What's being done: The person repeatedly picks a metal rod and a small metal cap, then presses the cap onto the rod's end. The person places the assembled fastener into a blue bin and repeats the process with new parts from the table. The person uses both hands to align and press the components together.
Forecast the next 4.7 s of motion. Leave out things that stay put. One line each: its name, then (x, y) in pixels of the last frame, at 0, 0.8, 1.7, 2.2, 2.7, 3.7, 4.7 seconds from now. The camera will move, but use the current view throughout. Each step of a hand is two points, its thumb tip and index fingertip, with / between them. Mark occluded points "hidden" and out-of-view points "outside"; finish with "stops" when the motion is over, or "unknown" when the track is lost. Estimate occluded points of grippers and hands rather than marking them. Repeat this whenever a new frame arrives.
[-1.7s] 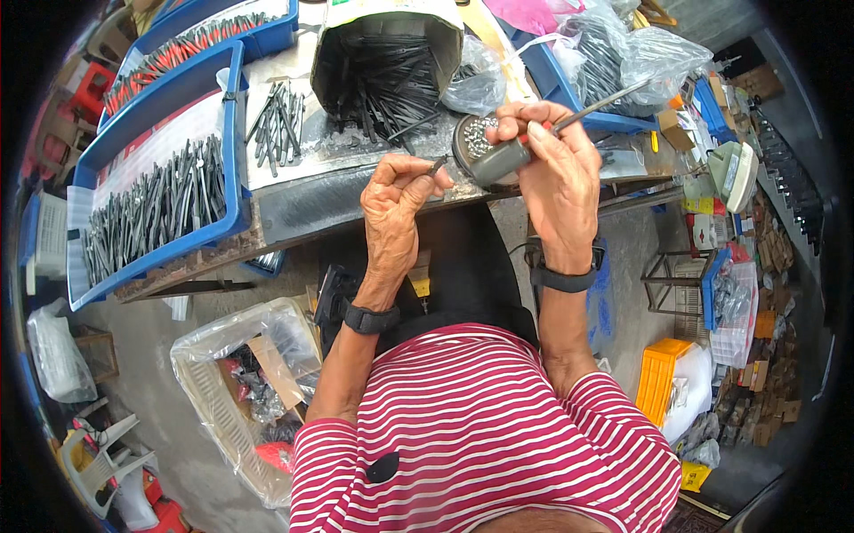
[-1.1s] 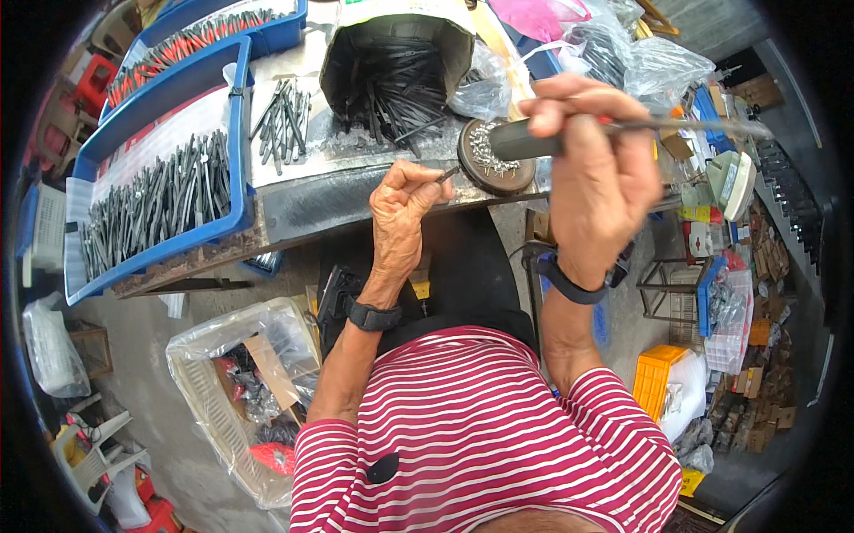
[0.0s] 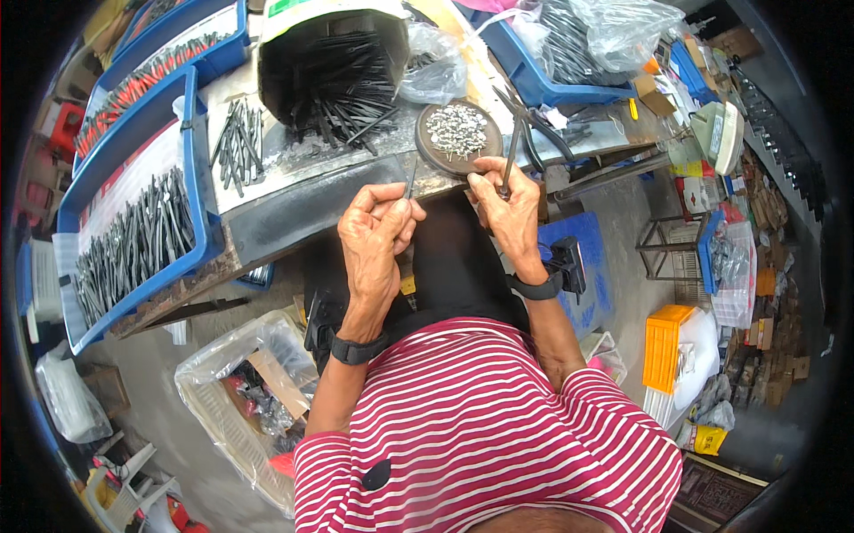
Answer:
metal file with dark handle: (507, 176) (474, 173) (490, 171) (511, 189) (500, 191) (500, 180) (481, 202)
thin dark metal rod: (410, 184) (422, 199) (428, 200) (431, 193) (430, 195) (440, 197) (428, 186)
left hand: (405, 198)/(404, 189) (417, 215)/(419, 204) (423, 211)/(425, 203) (423, 212)/(424, 197) (423, 214)/(422, 197) (432, 216)/(432, 200) (424, 202)/(425, 189)
right hand: (476, 178)/(475, 169) (469, 176)/(472, 153) (470, 176)/(475, 168) (450, 201)/(454, 192) (437, 204)/(438, 197) (445, 205)/(460, 183) (437, 185)/(440, 173)

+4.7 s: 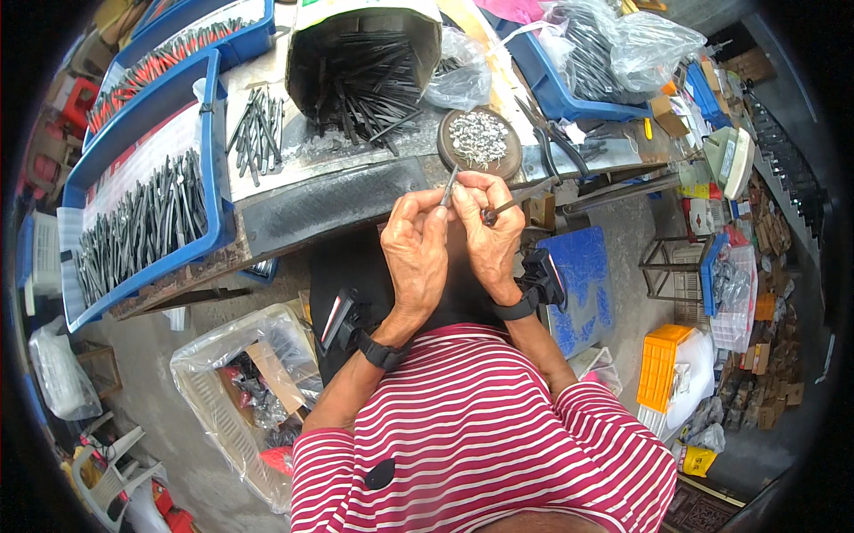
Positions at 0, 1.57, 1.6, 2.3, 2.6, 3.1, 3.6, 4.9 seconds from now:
metal file with dark handle: (499, 211) (520, 218) (517, 212) (509, 195) (508, 191) (493, 188) (498, 168) (506, 176)
thin dark metal rod: (448, 191) (467, 204) (466, 201) (446, 175) (446, 175) (445, 176) (423, 168) (389, 179)
left hand: (443, 206)/(445, 193) (448, 219)/(453, 207) (449, 217)/(453, 205) (431, 204)/(434, 187) (431, 202)/(436, 186) (432, 193)/(434, 179) (421, 177)/(421, 163) (387, 191)/(386, 178)
right hand: (458, 190)/(461, 179) (462, 214)/(476, 171) (463, 210)/(475, 170) (452, 187)/(447, 182) (457, 183)/(445, 182) (455, 170)/(442, 185) (462, 158)/(441, 169) (497, 175)/(502, 153)

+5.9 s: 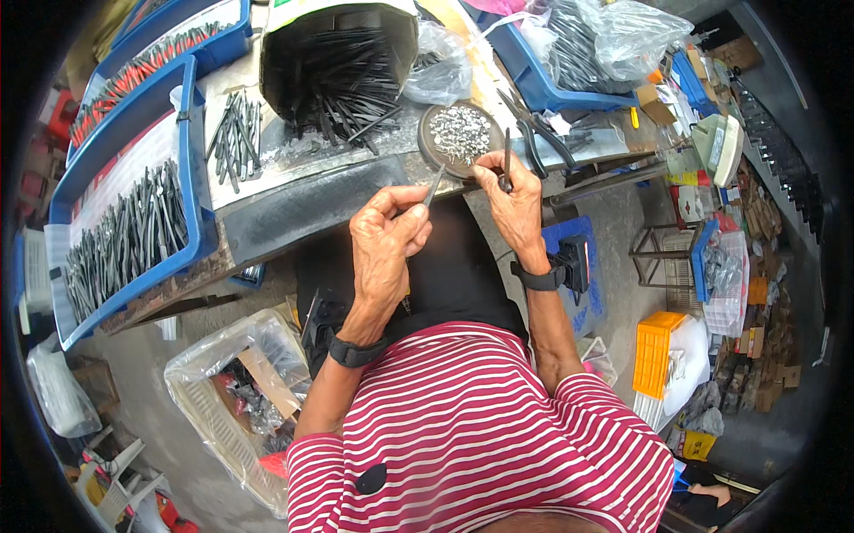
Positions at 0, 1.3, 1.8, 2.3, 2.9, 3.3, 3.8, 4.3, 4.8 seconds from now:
metal file with dark handle: (506, 171) (497, 177) (487, 176) (483, 148) (494, 139) (500, 130) (501, 137) (500, 142) (490, 149)
thin dark metal rod: (434, 188) (435, 188) (422, 179) (418, 152) (434, 134) (442, 134) (441, 132) (442, 141) (432, 148)
left hand: (424, 207)/(426, 191) (422, 208)/(425, 195) (409, 200)/(413, 185) (403, 167)/(409, 157) (427, 146)/(433, 137) (435, 142)/(439, 133) (439, 147)/(441, 132) (436, 155)/(437, 140) (425, 163)/(425, 147)
right hand: (476, 169)/(480, 167) (439, 196)/(453, 171) (427, 184)/(438, 156) (429, 149)/(430, 136) (447, 132)/(442, 127) (456, 121)/(455, 120) (454, 130)/(449, 126) (456, 133)/(451, 130) (441, 152)/(441, 146)

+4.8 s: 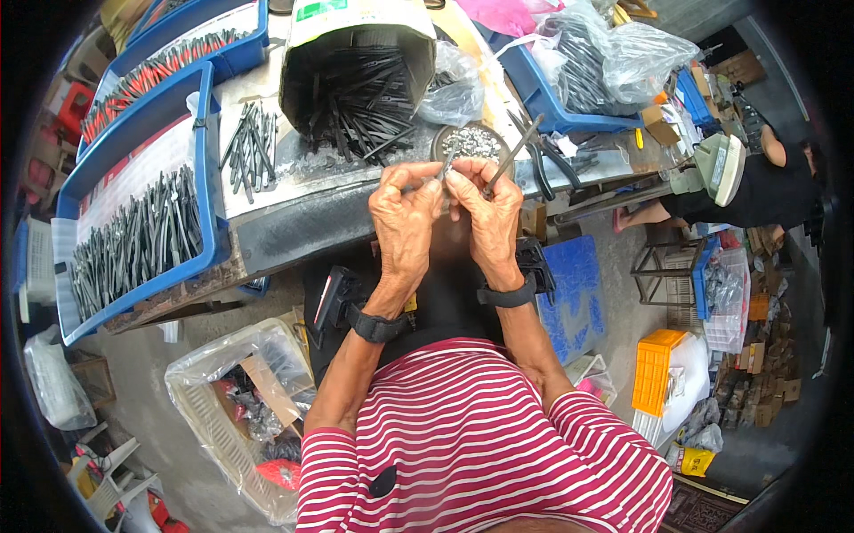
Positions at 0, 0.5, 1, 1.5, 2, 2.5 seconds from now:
metal file with dark handle: (500, 172) (476, 186) (476, 181) (486, 184) (491, 180) (506, 177)
thin dark metal rod: (444, 169) (446, 184) (434, 190) (243, 123) hidden hidden
left hand: (437, 183)/(437, 167) (443, 195)/(446, 178) (432, 194)/(431, 180) (262, 165)/(255, 133) (302, 168)/(295, 135) (380, 156)/(379, 140)
right hand: (454, 173)/(453, 167) (455, 176)/(460, 185) (448, 176)/(440, 200) (459, 178)/(450, 196) (462, 179)/(454, 198) (479, 174)/(470, 190)

